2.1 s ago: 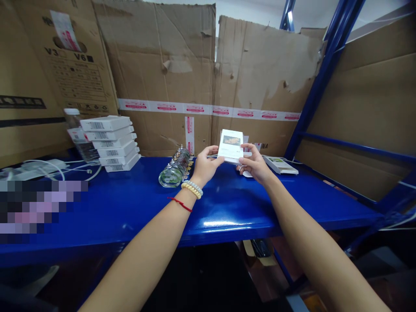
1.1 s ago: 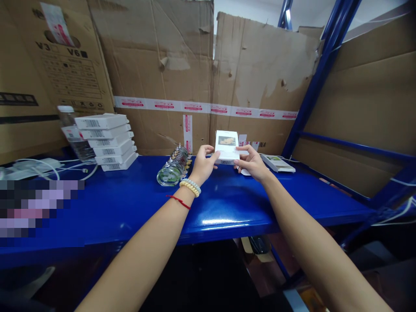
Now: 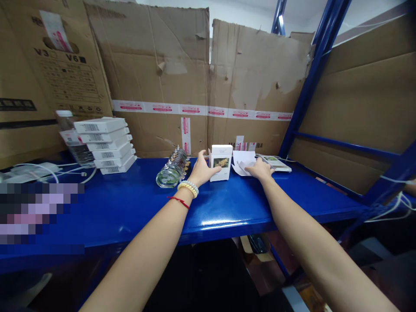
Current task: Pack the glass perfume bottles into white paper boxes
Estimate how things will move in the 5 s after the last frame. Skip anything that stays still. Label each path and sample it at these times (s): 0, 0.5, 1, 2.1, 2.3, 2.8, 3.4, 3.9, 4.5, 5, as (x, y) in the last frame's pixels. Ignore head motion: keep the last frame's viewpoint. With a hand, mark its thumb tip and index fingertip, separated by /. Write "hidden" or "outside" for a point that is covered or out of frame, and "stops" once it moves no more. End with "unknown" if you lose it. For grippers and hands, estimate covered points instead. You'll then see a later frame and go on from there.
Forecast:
white perfume box with brown picture: (221, 163) (221, 163) (223, 160) (227, 173) (227, 173) (227, 173) (227, 173) (220, 162) stops
white cardboard insert: (244, 162) (243, 160) (252, 138) (223, 148) (225, 148) (229, 151) (231, 152) (247, 146) (243, 155) (244, 156)
left hand: (221, 169)/(206, 151) (219, 170)/(208, 150) (223, 158)/(212, 140) (218, 149)/(217, 152) (224, 152)/(220, 157) (229, 158)/(225, 161) (233, 162)/(228, 157) (220, 164)/(205, 144) (213, 164)/(211, 150) (225, 175)/(212, 150)
right hand: (245, 168)/(255, 163) (242, 166)/(251, 153) (243, 154)/(271, 130) (226, 163)/(235, 140) (224, 162)/(239, 138) (224, 164)/(238, 139) (225, 165)/(238, 140) (237, 156)/(246, 140) (246, 155)/(233, 152) (253, 153)/(231, 148)

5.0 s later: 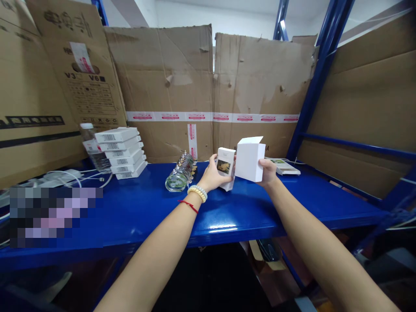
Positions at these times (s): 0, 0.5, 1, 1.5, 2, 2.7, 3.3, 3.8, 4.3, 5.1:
white perfume box with brown picture: (226, 168) (224, 172) (227, 167) (238, 179) (238, 179) (233, 176) (236, 173) (234, 174) (235, 177) (239, 177)
white cardboard insert: (250, 159) (252, 156) (247, 154) (240, 149) (233, 157) (246, 159) (263, 156) (265, 155) (262, 154) (257, 152)
left hand: (231, 179)/(218, 154) (224, 181)/(218, 154) (231, 175)/(215, 149) (236, 162)/(229, 145) (244, 175)/(225, 148) (242, 174)/(227, 151) (232, 183)/(222, 163) (226, 190)/(233, 173) (226, 195)/(230, 177) (228, 197)/(228, 181)
right hand: (258, 156)/(236, 153) (260, 154)/(239, 148) (239, 161)/(253, 148) (233, 165)/(250, 139) (240, 165)/(236, 153) (242, 169)/(239, 152) (266, 149)/(262, 151) (283, 148)/(257, 147) (273, 149)/(255, 146) (248, 158)/(250, 149)

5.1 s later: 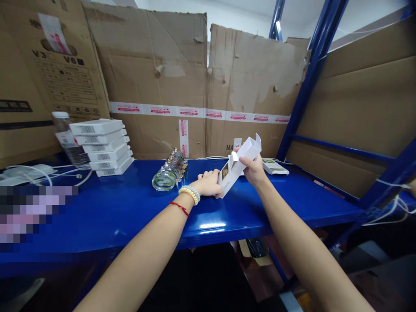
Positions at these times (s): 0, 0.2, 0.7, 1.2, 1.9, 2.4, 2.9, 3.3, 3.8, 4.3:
white perfume box with brown picture: (230, 176) (230, 176) (225, 175) (221, 174) (219, 169) (218, 169) (218, 168) (219, 169) (231, 153) (183, 124)
white cardboard insert: (248, 152) (247, 153) (230, 158) hidden hidden hidden hidden hidden hidden hidden
left hand: (218, 197)/(219, 180) (219, 196)/(219, 180) (217, 197)/(217, 180) (221, 191)/(221, 165) (214, 169)/(214, 157) (217, 165)/(215, 161) (215, 169)/(214, 152) (212, 174)/(218, 160) (228, 176)/(215, 152) (183, 143)/(167, 126)
right hand: (239, 157)/(242, 148) (238, 155)/(237, 151) (239, 153)/(230, 148) (226, 163)/(225, 155) (230, 157)/(231, 163) (229, 160)/(231, 157) (226, 165)/(227, 157) (224, 167)/(232, 163) (239, 152)/(246, 155) (241, 151)/(243, 147)

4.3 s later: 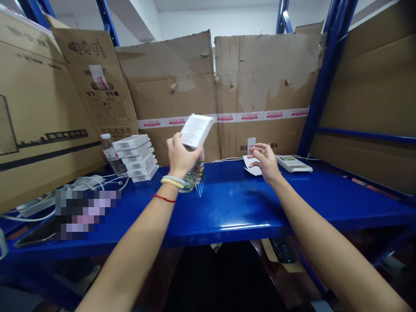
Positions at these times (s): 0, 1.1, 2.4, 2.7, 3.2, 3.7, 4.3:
white perfume box with brown picture: (197, 132) (129, 134) stops
white perfume box with green picture: (293, 164) (293, 164) (291, 164) (292, 163) (290, 164) (246, 149) (223, 159)
white cardboard insert: (252, 166) (256, 163) (242, 170) (240, 171) (239, 171) (238, 172) (237, 178)
left hand: (199, 149)/(184, 136) (139, 136)/(106, 126) (240, 189)/(238, 183) (240, 189)/(238, 183) (239, 187)/(237, 181) (237, 164)/(232, 162) (228, 158)/(223, 156)
right hand: (253, 151)/(256, 147) (268, 149)/(265, 151) (277, 172)/(286, 170) (274, 172)/(281, 170) (274, 169)/(278, 166) (260, 153)/(259, 151) (243, 168)/(245, 170)

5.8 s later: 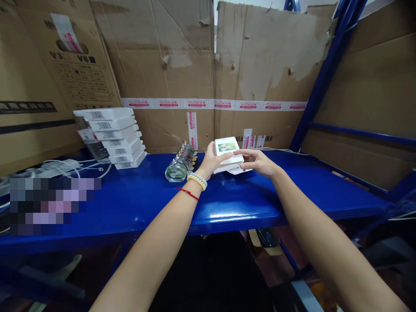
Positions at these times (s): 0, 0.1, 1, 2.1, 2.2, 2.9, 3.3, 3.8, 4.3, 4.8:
white perfume box with green picture: (228, 151) (230, 151) (235, 146) (236, 145) (237, 146) (235, 144) (235, 142) (233, 140) (230, 143) (230, 145)
right hand: (240, 168)/(233, 155) (241, 167)/(234, 153) (241, 159)/(238, 148) (242, 157)/(239, 143) (243, 156)/(239, 143) (244, 158)/(238, 142) (244, 157)/(239, 140) (245, 152)/(242, 139) (241, 157)/(237, 145) (239, 157)/(236, 147)

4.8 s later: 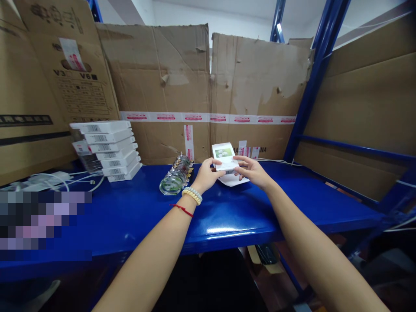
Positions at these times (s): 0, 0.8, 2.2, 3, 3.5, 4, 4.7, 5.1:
white perfume box with green picture: (225, 158) (210, 151) (213, 163) (210, 160) stops
white cardboard insert: (233, 179) (231, 173) (247, 162) (231, 173) (228, 169) (229, 170) (232, 169) (233, 169)
left hand: (226, 173)/(220, 165) (214, 171)/(203, 155) (212, 158)/(210, 155) (237, 178)/(227, 164) (234, 176)/(224, 163) (232, 171)/(223, 162) (230, 169)/(221, 161) (231, 170)/(221, 156)
right hand: (234, 170)/(231, 159) (240, 174)/(243, 170) (255, 156)/(254, 155) (236, 165)/(233, 163) (231, 181)/(229, 156) (233, 167)/(227, 160) (242, 159)/(238, 157) (241, 160)/(239, 159)

